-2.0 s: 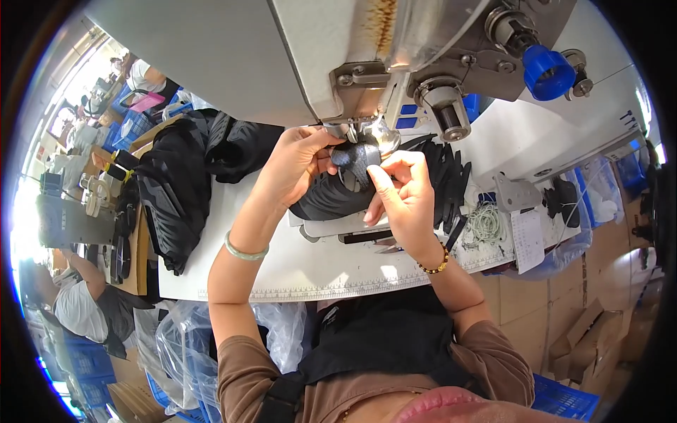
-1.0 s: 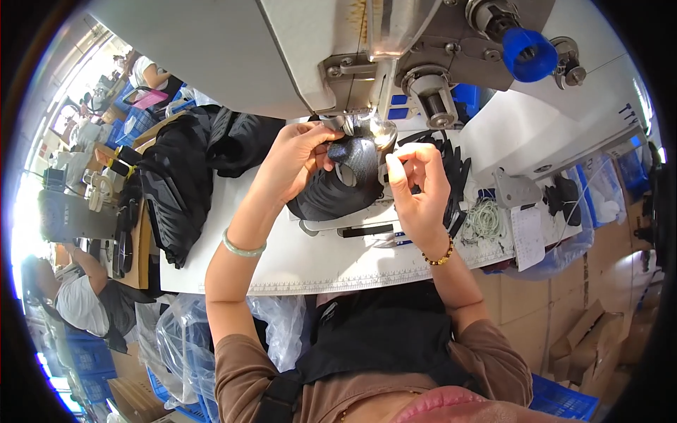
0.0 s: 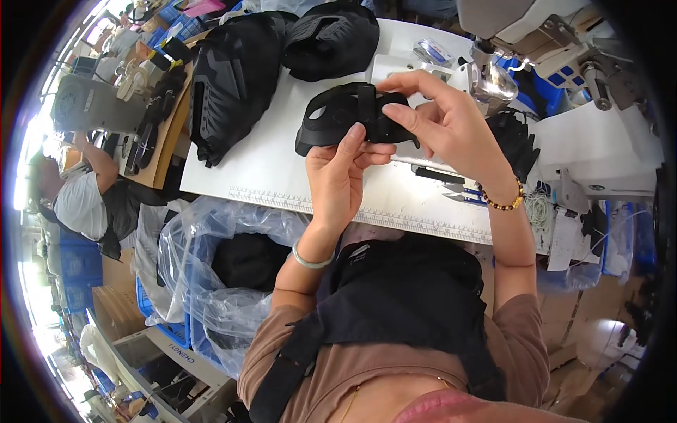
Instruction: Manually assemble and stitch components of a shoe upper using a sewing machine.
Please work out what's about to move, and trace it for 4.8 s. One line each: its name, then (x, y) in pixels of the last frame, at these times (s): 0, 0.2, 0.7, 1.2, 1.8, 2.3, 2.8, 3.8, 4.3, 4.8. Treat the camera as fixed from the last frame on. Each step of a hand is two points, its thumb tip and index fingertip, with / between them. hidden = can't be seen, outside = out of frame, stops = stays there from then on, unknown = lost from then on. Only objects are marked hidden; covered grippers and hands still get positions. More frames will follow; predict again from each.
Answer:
black shoe upper: (349, 117) (348, 116) (364, 117) (295, 127) (233, 87) (233, 77) stops
black shoe upper: (331, 40) (331, 40) (331, 40) (331, 40) (331, 40) (338, 37) (280, 5) (437, 99) (444, 100) (436, 93)
left hand: (351, 129)/(369, 123) (363, 128)/(376, 123) (365, 132)/(381, 131) (248, 123)/(252, 112) (189, 106)/(193, 107) (354, 39)/(330, 36) (316, 25)/(305, 27) (448, 52)/(445, 65) (444, 58)/(443, 61) (426, 116)/(438, 96)
right hand: (392, 115)/(392, 107) (404, 130)/(394, 112) (411, 158)/(396, 145) (321, 214)/(306, 208) (223, 176)/(225, 169) (326, 181)/(320, 172) (381, 169)/(371, 156) (479, 108)/(463, 113) (493, 119)/(485, 116) (436, 185)/(440, 178)

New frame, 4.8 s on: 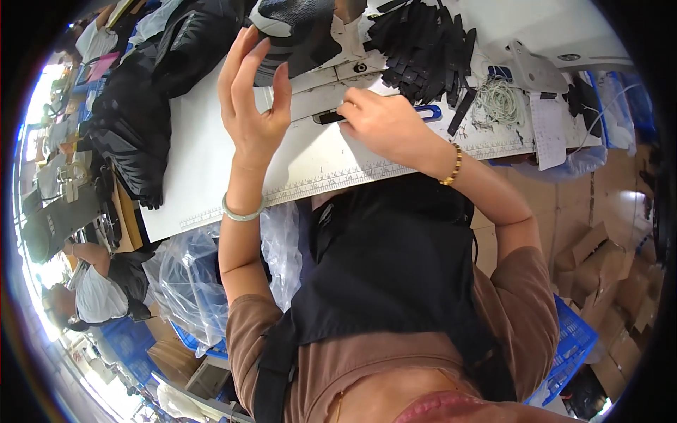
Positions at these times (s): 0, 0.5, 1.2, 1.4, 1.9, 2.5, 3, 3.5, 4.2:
black webbing strip: (332, 116) (328, 109) (344, 99) (366, 106) (377, 98) (378, 58) (380, 73) (375, 80) (374, 65)
left hand: (282, 66)/(265, 43) (317, 133)/(322, 113) (302, 103)/(316, 79) (329, 94)/(345, 73) (361, 109)/(353, 89) (349, 69)/(367, 42) (375, 83)/(382, 59) (365, 78)/(368, 62) (347, 71)/(355, 73)
right hand: (352, 124)/(353, 114) (356, 125)/(354, 119) (358, 89)/(355, 76) (370, 90)/(367, 77) (388, 80)/(380, 65) (397, 73)/(389, 69) (392, 75)/(396, 68) (377, 71)/(386, 59) (379, 80)/(364, 49)

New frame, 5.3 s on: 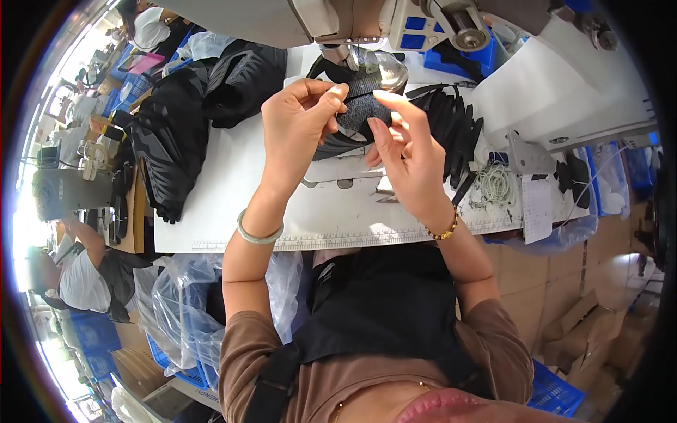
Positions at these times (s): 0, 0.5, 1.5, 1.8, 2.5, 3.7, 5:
black shoe upper: (349, 118) (352, 119) (353, 123) (344, 124) (340, 125) (336, 133) (259, 164)
black webbing strip: (360, 97) (363, 96) (363, 99) (358, 86) (364, 85) hidden (267, 166)
left hand: (340, 89)/(342, 93) (348, 93)/(340, 103) (351, 95)/(339, 104) (344, 82)/(345, 88) (344, 78)/(348, 75) (339, 73)/(344, 79) (240, 160)/(227, 134)
right hand: (371, 130)/(377, 101) (376, 132)/(372, 106) (376, 134)/(372, 106) (370, 127)/(370, 95) (371, 120)/(379, 100) (381, 113)/(399, 111) (280, 160)/(282, 155)

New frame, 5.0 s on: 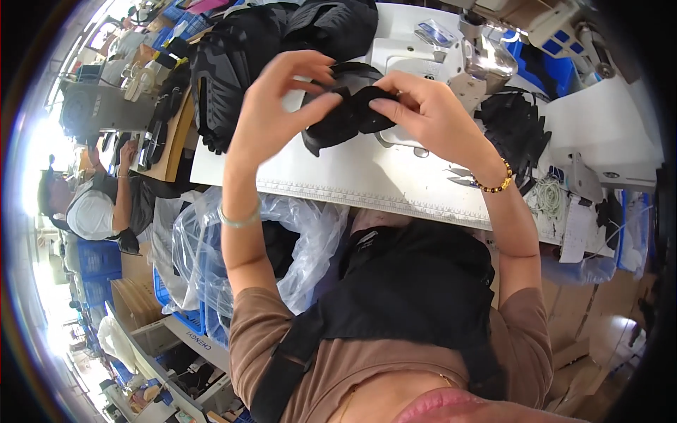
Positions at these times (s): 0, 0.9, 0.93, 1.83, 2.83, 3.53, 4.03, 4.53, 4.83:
black shoe upper: (347, 108) (362, 98) (363, 98) (342, 140) (233, 78) stops
black shoe upper: (331, 27) (331, 27) (331, 27) (331, 27) (331, 27) (328, 21) (338, 115) (437, 94) (449, 80)
black webbing strip: (362, 110) (373, 118) (373, 117) (354, 176) hidden hidden hidden hidden hidden
left hand: (335, 95)/(329, 65) (350, 103)/(353, 87) (350, 104)/(353, 91) (275, 142)/(282, 135) (188, 93)/(189, 96) (350, 27)/(329, 23) (309, 111)/(329, 100) (427, 29)/(424, 54) (440, 37)/(446, 36)
right hand: (379, 108)/(379, 104) (402, 150)/(373, 136) (403, 151)/(373, 136) (370, 176)/(364, 165) (236, 165)/(234, 159) (377, 164)/(367, 158) (372, 157)/(361, 153) (466, 99)/(458, 108) (471, 86)/(466, 88)

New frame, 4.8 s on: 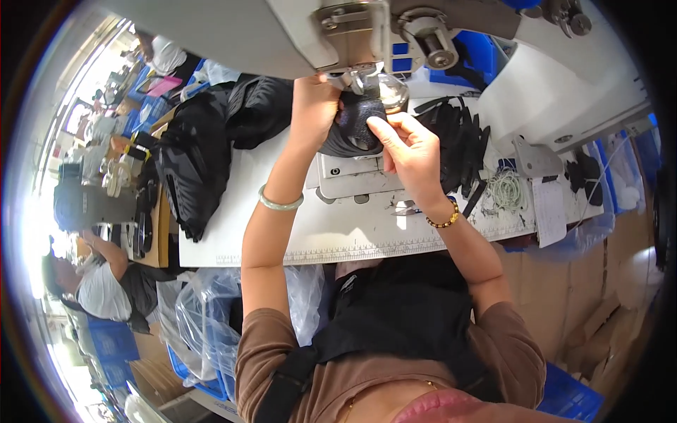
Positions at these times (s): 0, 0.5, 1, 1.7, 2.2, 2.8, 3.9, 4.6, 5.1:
black shoe upper: (352, 127) (346, 129) (340, 134) (340, 134) (340, 134) (340, 134) (340, 134) (340, 134) (346, 139)
black webbing strip: hidden hidden hidden (410, 162) (397, 160) (409, 168) (396, 188) (388, 185) (338, 105)
left hand: (340, 85)/(343, 82) (343, 159)/(337, 151) (326, 189)/(326, 181) (395, 182)/(399, 187) (389, 180)/(391, 192) (363, 192)/(368, 200) (386, 182)/(389, 173) (372, 187)/(374, 190) (322, 102)/(328, 105)
right hand: (372, 125)/(370, 128) (451, 120)/(451, 115) (432, 90)/(430, 87) (436, 174)/(437, 166) (416, 166)/(408, 158) (429, 184)/(428, 181) (401, 185)/(406, 170) (399, 199)/(391, 172) (376, 126)/(396, 124)

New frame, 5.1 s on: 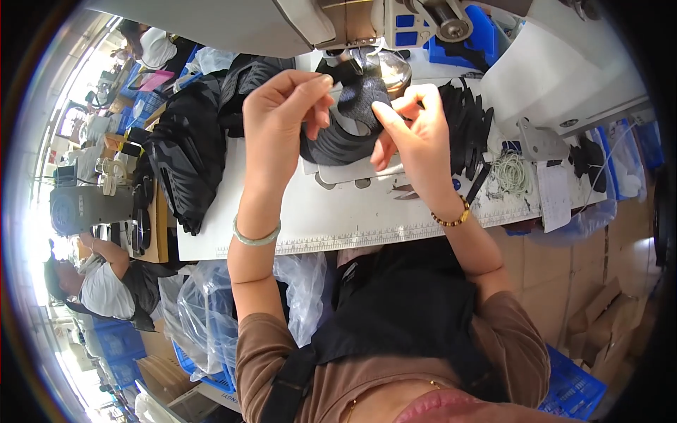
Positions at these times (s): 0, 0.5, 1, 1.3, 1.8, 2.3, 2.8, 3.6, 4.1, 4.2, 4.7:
black shoe upper: (347, 122) (358, 121) (357, 120) (356, 123) (356, 125) (346, 129) (348, 125) (347, 130) (342, 135) (333, 126) (270, 166)
black webbing strip: (338, 85) (361, 100) (365, 95) (365, 95) (365, 97) (359, 84) (362, 81) (359, 87) (356, 91) (341, 102) (270, 164)
left hand: (321, 82)/(328, 86) (347, 95)/(348, 102) (352, 93)/(345, 104) (353, 94)/(348, 106) (354, 94)/(346, 108) (345, 79)/(349, 87) (347, 77)/(352, 81) (346, 79)/(350, 86) (337, 88)/(338, 96) (324, 118)/(320, 121) (272, 206)/(290, 210)
right hand: (379, 107)/(400, 104) (382, 124)/(375, 99) (383, 128)/(376, 97) (383, 128)/(376, 98) (384, 128)/(377, 102) (374, 120)/(373, 90) (380, 116)/(389, 94) (387, 106)/(403, 96) (386, 106)/(382, 86) (359, 119)/(335, 82) (285, 156)/(285, 143)

